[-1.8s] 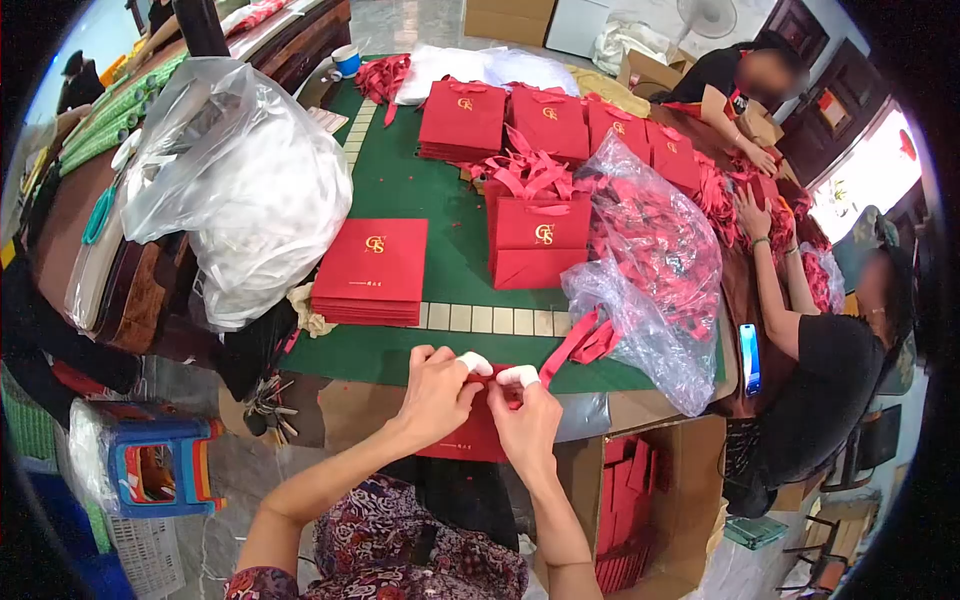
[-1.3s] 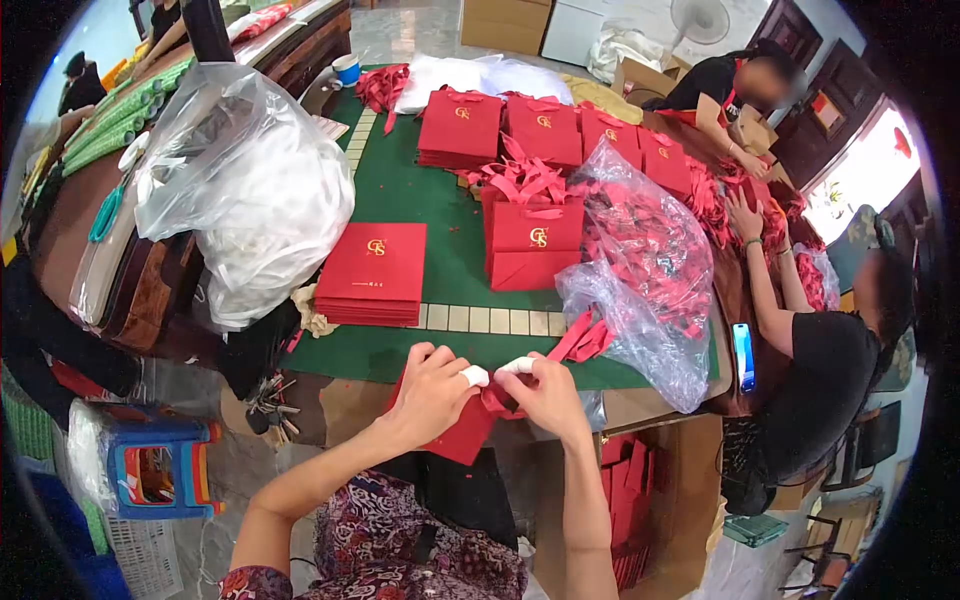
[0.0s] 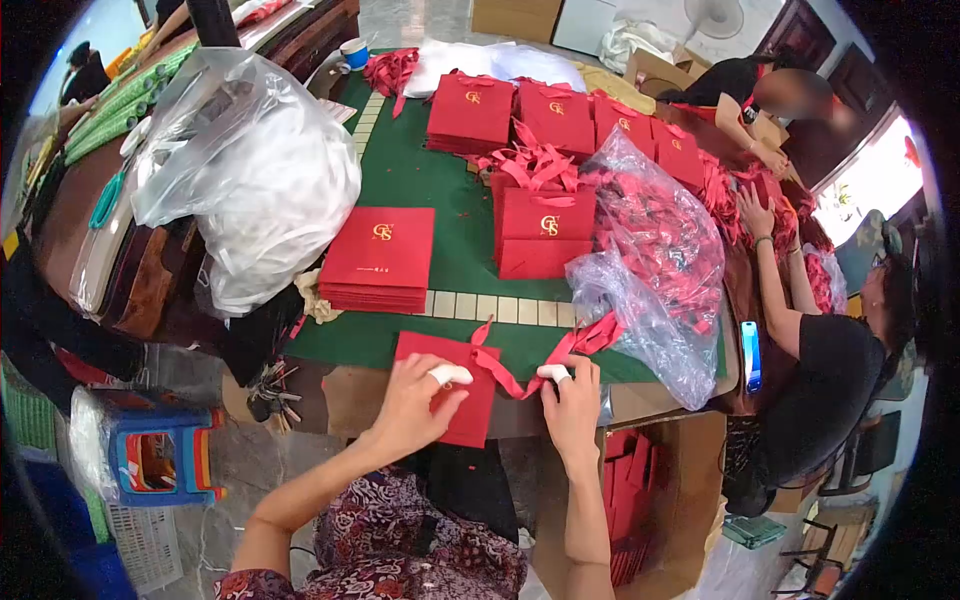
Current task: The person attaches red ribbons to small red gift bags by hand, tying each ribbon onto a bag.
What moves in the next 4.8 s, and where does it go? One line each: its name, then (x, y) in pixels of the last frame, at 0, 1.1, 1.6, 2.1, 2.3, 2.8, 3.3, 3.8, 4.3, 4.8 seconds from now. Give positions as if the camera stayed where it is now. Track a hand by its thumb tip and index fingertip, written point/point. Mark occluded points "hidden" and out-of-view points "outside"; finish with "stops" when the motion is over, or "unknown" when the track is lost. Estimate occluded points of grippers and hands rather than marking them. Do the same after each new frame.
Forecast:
red gift bag with gold logo: (444, 390) (432, 386) (438, 394) (437, 400) (442, 402) (469, 391) (461, 415) stops
red ribbon: (518, 390) (462, 407) (475, 355) (495, 370) (501, 376) (502, 356) (471, 428) (480, 434) (486, 396) (491, 404)
left hand: (461, 396)/(463, 380) (475, 436)/(485, 440) (418, 359)/(424, 331) (423, 367)/(422, 353) (421, 366)/(426, 356) (432, 372)/(431, 357) (446, 392)/(447, 377) (446, 386)/(448, 372) (438, 360)/(431, 345) (459, 351)/(449, 337)
right hand: (548, 383)/(546, 368) (491, 444)/(480, 440) (445, 369)/(447, 356) (440, 372)/(450, 370) (435, 373)/(446, 372) (442, 379)/(449, 367) (460, 365)/(460, 364) (455, 365)/(454, 368) (506, 334)/(516, 340) (488, 345)/(495, 345)

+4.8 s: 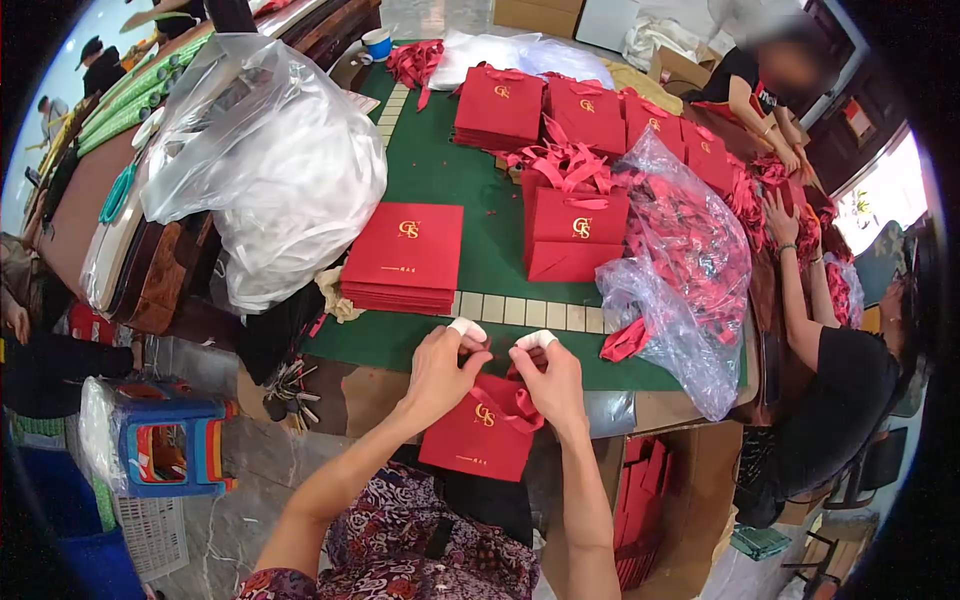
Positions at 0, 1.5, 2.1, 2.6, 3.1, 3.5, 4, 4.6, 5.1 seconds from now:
red gift bag with gold logo: (480, 424) (483, 447) (470, 384) (465, 390) (473, 397) (469, 398) (472, 400) (471, 409) (472, 413)
red ribbon: (516, 411) (526, 365) (486, 307) (470, 319) (480, 322) (477, 322) (477, 321) (475, 328) (477, 331)
red ribbon: hidden hidden hidden (630, 342) (616, 356) (585, 387) (543, 409) (584, 374) (585, 370)
left hand: (485, 355)/(476, 341) (462, 450)/(462, 376) (476, 403)/(476, 344) (486, 431)/(497, 397) (489, 425)/(498, 402) (508, 428)/(520, 405) (477, 381)/(477, 346) (480, 382)/(479, 358) (480, 381)/(484, 365)
right hand: (516, 350)/(522, 350) (547, 327)/(541, 325) (438, 443)/(469, 394) (558, 429)/(557, 426) (584, 382)/(593, 376) (537, 438)/(543, 425) (549, 364)/(558, 361) (506, 376)/(508, 370) (509, 380)/(512, 373)

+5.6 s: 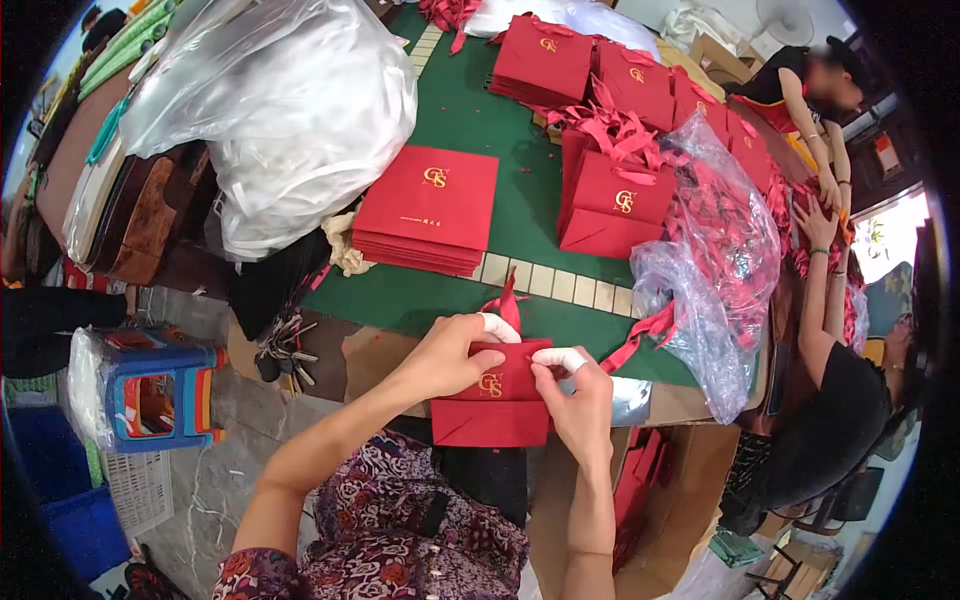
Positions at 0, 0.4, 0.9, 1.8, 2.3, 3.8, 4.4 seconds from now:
red gift bag with gold logo: (490, 393) (497, 393) (496, 398) (478, 398) (471, 391) (480, 415) (493, 421)
red ribbon: (506, 304) (504, 304) (501, 309) (509, 319) (500, 296) (510, 322) (523, 326)
red ribbon: (617, 357) (619, 359) (622, 366) (564, 418) (573, 381) (548, 413) (531, 397)
left hand: (496, 357)/(507, 340) (502, 357)/(519, 341) (502, 366)/(514, 349) (516, 390)/(518, 375) (499, 358)/(497, 340) (461, 364)/(457, 355) (486, 381)/(479, 364)
right hand: (542, 366)/(544, 358) (531, 361)/(542, 359) (529, 366)/(538, 359) (522, 359)/(518, 359) (631, 340)/(637, 342) (475, 378)/(482, 372) (506, 375)/(510, 365)

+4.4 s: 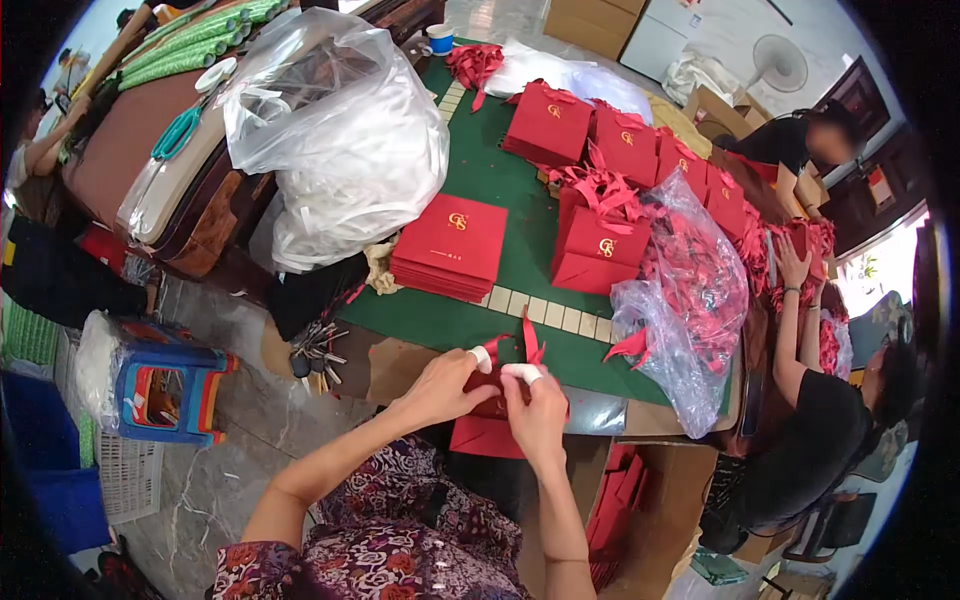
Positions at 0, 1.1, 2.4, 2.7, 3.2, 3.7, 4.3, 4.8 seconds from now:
red gift bag with gold logo: (494, 415) (500, 419) (506, 419) (506, 419) (506, 422) (506, 411) (511, 420) (570, 264)
red ribbon: (521, 340) (520, 348) (520, 343) (522, 340) (524, 335) (524, 340) (539, 355) (553, 193)
red ribbon: (525, 393) (536, 431) (537, 409) (533, 408) (525, 396) (534, 405) (563, 356) (592, 223)
left hand: (489, 383)/(484, 369) (498, 394)/(499, 385) (495, 377)/(495, 364) (506, 356)/(492, 344) (513, 365)/(502, 349) (518, 369)/(508, 345) (506, 409)/(495, 377) (552, 247)/(546, 209)
right hand: (506, 377)/(509, 371) (503, 371)/(501, 374) (554, 343)/(554, 343) (536, 352)/(547, 356) (524, 362)/(522, 350) (535, 354)/(532, 350) (586, 319)/(580, 317) (594, 366)/(598, 352)

